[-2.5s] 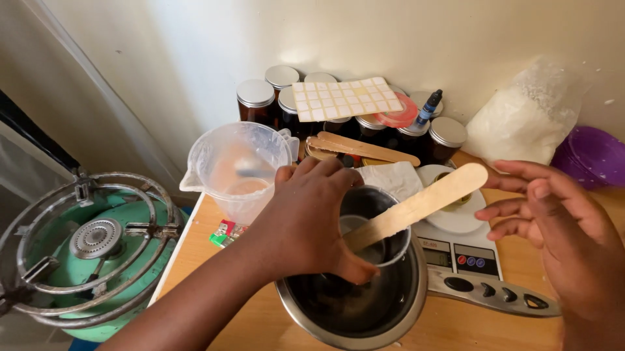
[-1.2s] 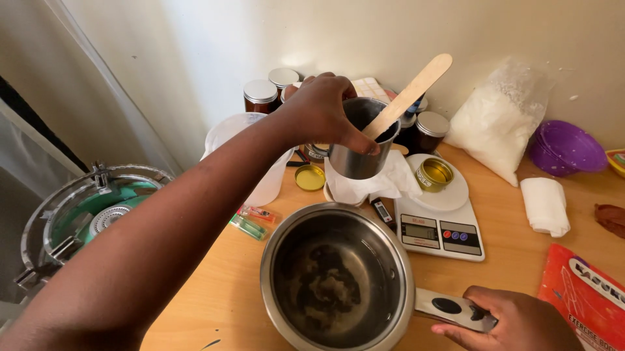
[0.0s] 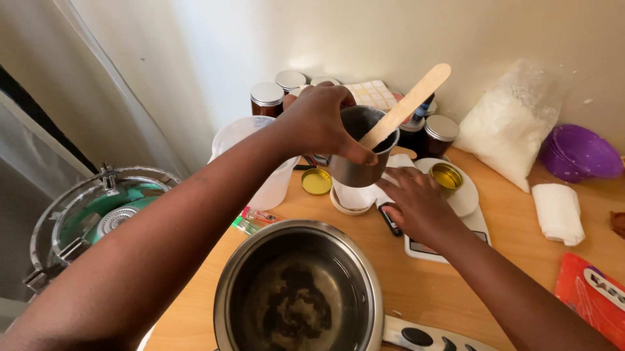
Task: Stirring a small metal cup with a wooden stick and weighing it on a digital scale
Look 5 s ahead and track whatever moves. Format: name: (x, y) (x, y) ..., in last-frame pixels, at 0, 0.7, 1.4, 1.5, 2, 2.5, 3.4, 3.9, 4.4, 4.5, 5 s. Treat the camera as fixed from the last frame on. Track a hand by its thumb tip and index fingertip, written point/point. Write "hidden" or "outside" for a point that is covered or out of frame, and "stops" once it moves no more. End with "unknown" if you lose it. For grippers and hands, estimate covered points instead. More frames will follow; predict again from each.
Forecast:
small metal cup: (363, 148) (363, 147) (364, 145) (361, 143) (363, 149) (364, 193) (379, 222) (372, 221) stops
pale wooden stirring stick: (405, 106) (406, 107) (408, 104) (405, 102) (405, 110) (406, 176) (415, 213) stops
steel saucepan: (298, 297) (298, 297) (298, 297) (298, 297) (298, 297) (298, 297) (298, 297) (298, 297) (293, 287) (285, 286) (147, 241)
white paper tissue: (376, 185) (341, 212) (352, 207) (357, 204) (335, 203) (353, 233) (373, 254) stops
black digital thermometer: (391, 220) (391, 220) (391, 220) (391, 220) (391, 220) (402, 225) (423, 235) hidden hidden hidden hidden
left hand: (372, 164)/(349, 117) (368, 162)/(351, 119) (371, 165)/(351, 115) (367, 165)/(347, 109) (367, 171)/(348, 119) (363, 220)/(361, 164) (369, 250)/(367, 204) (355, 246)/(366, 176) (229, 274)/(222, 298) (213, 269)/(214, 298) (75, 185)/(78, 235)
right hand: (387, 209)/(377, 179) (358, 239)/(348, 229) (393, 217)/(385, 206) (400, 223)/(382, 215) (336, 250)/(323, 240) (397, 248)/(366, 241) (400, 242)/(404, 246) (440, 304)/(429, 309) (413, 348)/(440, 348) outside (288, 288)/(293, 279)

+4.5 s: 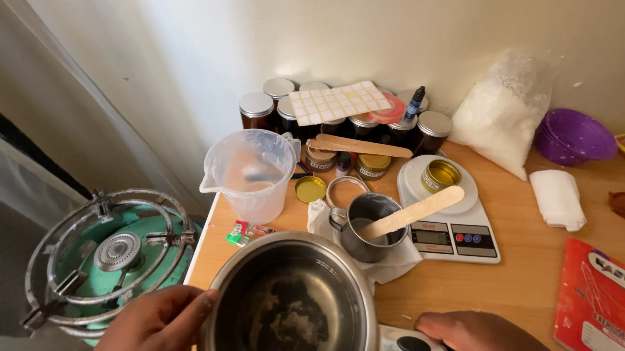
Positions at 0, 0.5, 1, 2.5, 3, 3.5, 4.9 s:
pale wooden stirring stick: (411, 213) (411, 213) (411, 213) (411, 213) (411, 213) (415, 212) (321, 153)
steel saucepan: (290, 302) (142, 273) (87, 221) stops
left hand: (215, 292)/(218, 321) (64, 219)/(72, 271) (11, 188)/(32, 205) (69, 173)/(57, 170) (336, 237)/(339, 219) (356, 192)/(338, 228) (332, 200)/(319, 224)
right hand: outside (293, 305)/(298, 295) (193, 251)/(206, 242) (221, 268)/(214, 251) (492, 204)/(483, 203) (485, 188)/(435, 191) (375, 153)/(370, 146)

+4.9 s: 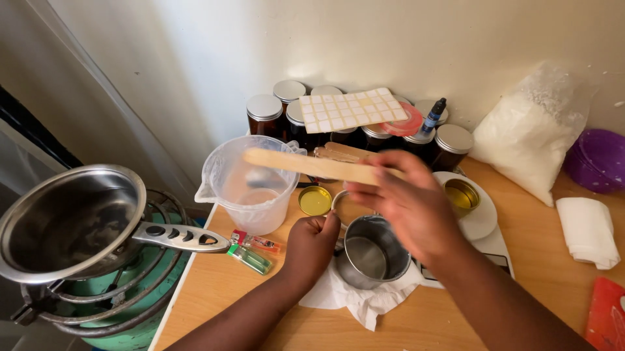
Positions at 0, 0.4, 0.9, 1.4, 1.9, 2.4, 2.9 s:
small metal cup: (372, 253) (369, 253) (374, 233) (416, 204) (457, 159) (474, 162) (478, 164)
pale wooden stirring stick: (322, 168) (267, 158) stops
left hand: (333, 215)/(317, 241) (330, 217)/(318, 244) (330, 202)/(311, 222) (366, 172)/(354, 195) (443, 114)/(429, 148) (478, 124)/(449, 146) (488, 130)/(460, 150)
right hand: (381, 173)/(377, 163) (351, 157)/(352, 149) (381, 301)/(376, 278) (351, 323)/(343, 288) (361, 325)/(349, 293) (361, 326)/(349, 291) (464, 214)/(509, 184)

